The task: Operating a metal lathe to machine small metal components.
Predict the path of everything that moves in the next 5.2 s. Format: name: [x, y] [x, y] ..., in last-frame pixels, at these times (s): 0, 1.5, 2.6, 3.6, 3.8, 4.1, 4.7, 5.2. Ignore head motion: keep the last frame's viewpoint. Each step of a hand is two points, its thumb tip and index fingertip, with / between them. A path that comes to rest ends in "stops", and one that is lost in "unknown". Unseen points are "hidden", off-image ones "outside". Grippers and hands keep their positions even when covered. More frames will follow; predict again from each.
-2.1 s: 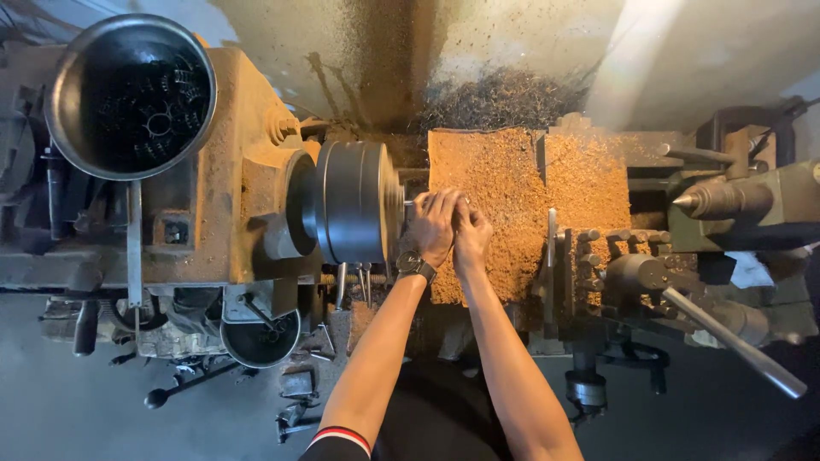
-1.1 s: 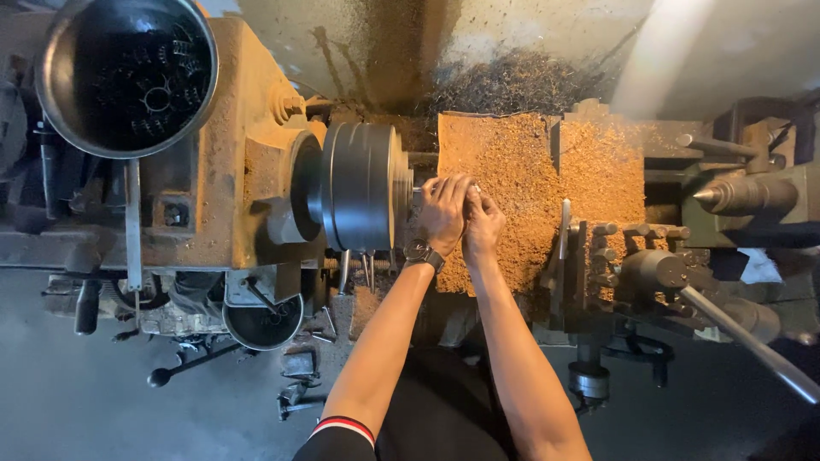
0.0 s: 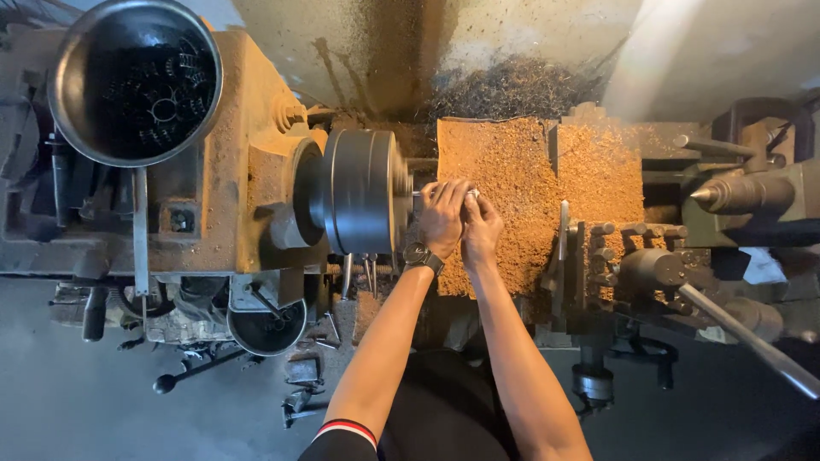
small metal needle bearing cage: [473, 193] hidden [496, 242] [486, 195] [476, 192] stops
left hand: [465, 195]/[467, 180] [466, 194]/[470, 180] [472, 250]/[481, 244] [475, 216]/[464, 183] [468, 203]/[472, 180] [464, 197]/[470, 178] stops
right hand: [473, 195]/[466, 191] [475, 194]/[467, 194] [488, 250]/[504, 229] [488, 197]/[489, 189] [473, 198]/[471, 191] stops

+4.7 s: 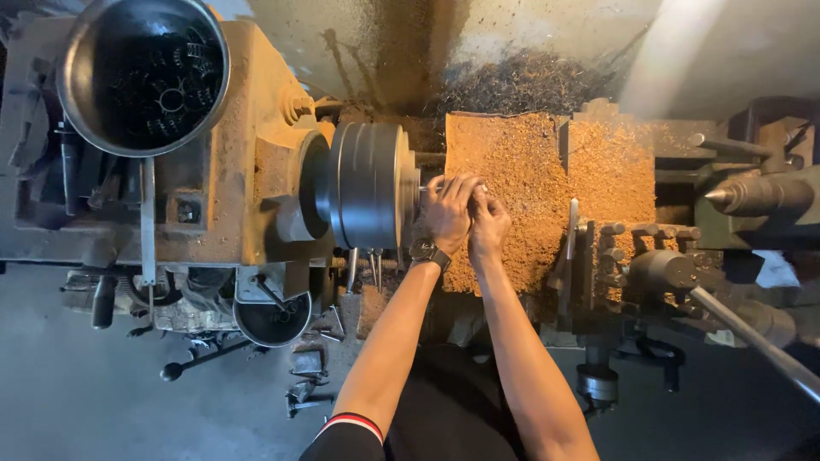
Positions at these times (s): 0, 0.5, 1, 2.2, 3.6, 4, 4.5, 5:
small metal needle bearing cage: [482, 188] [481, 188] [480, 189] [480, 190] [499, 260] [391, 310] [266, 361] hidden
left hand: [472, 191]/[479, 178] [471, 193]/[476, 177] [471, 192]/[476, 175] [473, 193]/[476, 176] [483, 267]/[490, 258] [390, 316]/[388, 310] [266, 349]/[260, 345] [79, 138]/[69, 126]
right hand: [480, 193]/[472, 192] [483, 193]/[475, 187] [482, 191]/[475, 187] [480, 193]/[475, 187] [494, 273]/[507, 250] [417, 324]/[416, 309] [367, 348]/[363, 336] [385, 332]/[391, 286]

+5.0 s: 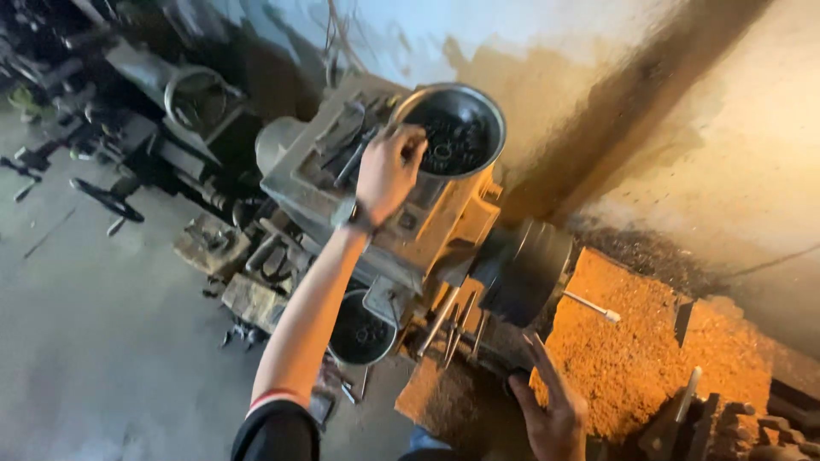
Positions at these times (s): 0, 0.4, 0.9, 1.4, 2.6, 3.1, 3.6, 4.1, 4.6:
small metal needle bearing cage: hidden hidden [577, 333] [613, 387] [613, 318] stops
left hand: [419, 146]/[418, 138] [419, 127]/[413, 120] [562, 342]/[561, 303] [615, 403]/[622, 370] [609, 316]/[618, 307] [608, 317]/[614, 304] [606, 314]/[614, 302] [604, 315]/[613, 304] [609, 319]/[616, 306]
right hand: [517, 378]/[540, 343] [574, 391]/[580, 371] [633, 403]/[612, 389] [618, 399]/[609, 384] [610, 322]/[604, 314] [615, 318]/[605, 312] [608, 318]/[597, 316] [610, 320]/[599, 315] [611, 321]/[603, 313]

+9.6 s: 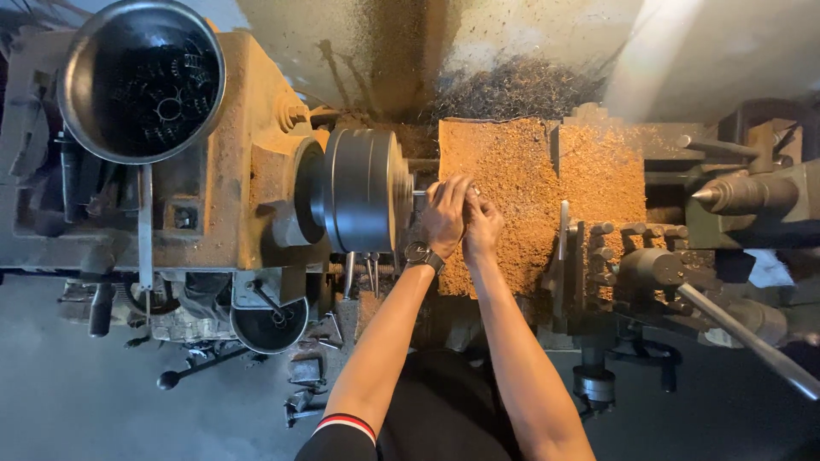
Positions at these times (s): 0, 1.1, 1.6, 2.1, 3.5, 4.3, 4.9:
small metal needle bearing cage: [474, 191] [474, 191] [485, 216] [498, 248] [473, 192] stops
left hand: [467, 192]/[469, 177] [467, 196]/[468, 180] [465, 194]/[467, 178] [475, 261]/[479, 252] [467, 206]/[469, 179] [466, 193]/[469, 178] [466, 195]/[469, 178]
right hand: [474, 194]/[465, 194] [474, 195]/[467, 190] [475, 190]/[465, 197] [493, 252]/[507, 232] [473, 197]/[471, 184] [474, 195]/[468, 191] [474, 194]/[468, 192]

